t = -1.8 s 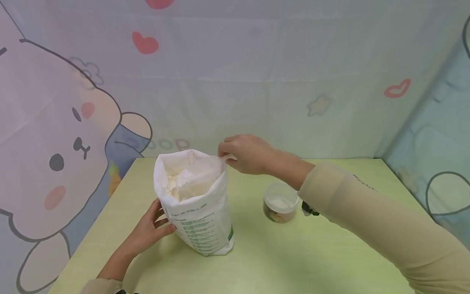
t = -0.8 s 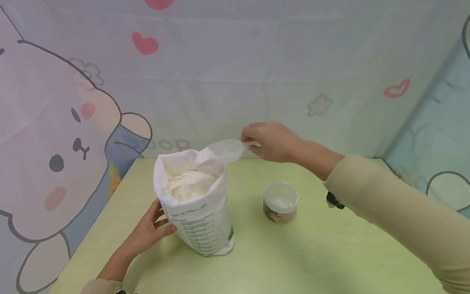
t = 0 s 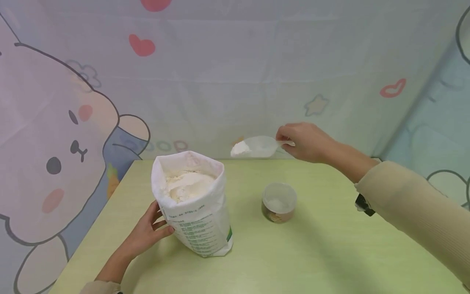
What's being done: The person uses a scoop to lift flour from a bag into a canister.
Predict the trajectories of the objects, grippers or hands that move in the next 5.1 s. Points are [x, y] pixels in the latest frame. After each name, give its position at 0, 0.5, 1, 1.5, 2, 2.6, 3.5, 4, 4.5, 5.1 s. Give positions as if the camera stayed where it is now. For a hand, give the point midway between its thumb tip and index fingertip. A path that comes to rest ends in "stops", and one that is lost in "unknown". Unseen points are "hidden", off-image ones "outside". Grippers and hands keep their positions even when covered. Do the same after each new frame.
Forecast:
translucent white plastic scoop: [259, 147] [277, 158] [288, 168] [294, 174] [295, 176] [295, 172] [293, 175] [292, 176] [293, 177] [293, 182]
right hand: [278, 146] [292, 158] [301, 168] [307, 170] [307, 167] [303, 159] [300, 159] [298, 160] [303, 165] [306, 178]

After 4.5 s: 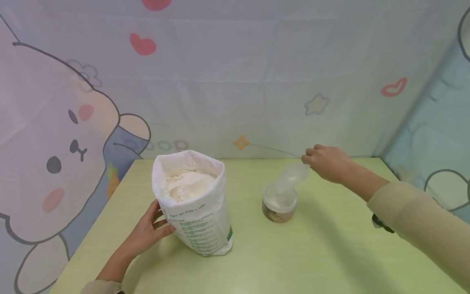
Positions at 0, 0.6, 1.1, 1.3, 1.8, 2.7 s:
translucent white plastic scoop: [293, 176] [293, 182] [293, 173] [292, 166] [282, 151] [238, 138]
right hand: [304, 165] [307, 177] [307, 169] [305, 163] [297, 148] [257, 130]

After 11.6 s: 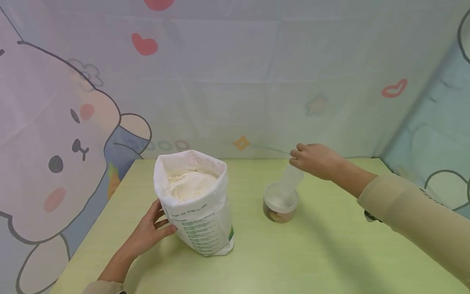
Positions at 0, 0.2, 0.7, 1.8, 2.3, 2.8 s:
translucent white plastic scoop: [291, 178] [291, 179] [290, 180] [293, 178] [291, 165] [279, 146]
right hand: [297, 161] [296, 161] [295, 162] [305, 167] [305, 158] [293, 141]

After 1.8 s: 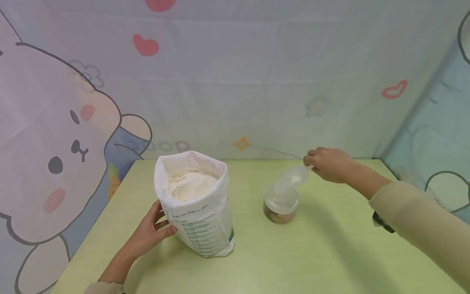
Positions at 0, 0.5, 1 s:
translucent white plastic scoop: [293, 179] [291, 166] [279, 147]
right hand: [305, 168] [305, 159] [293, 142]

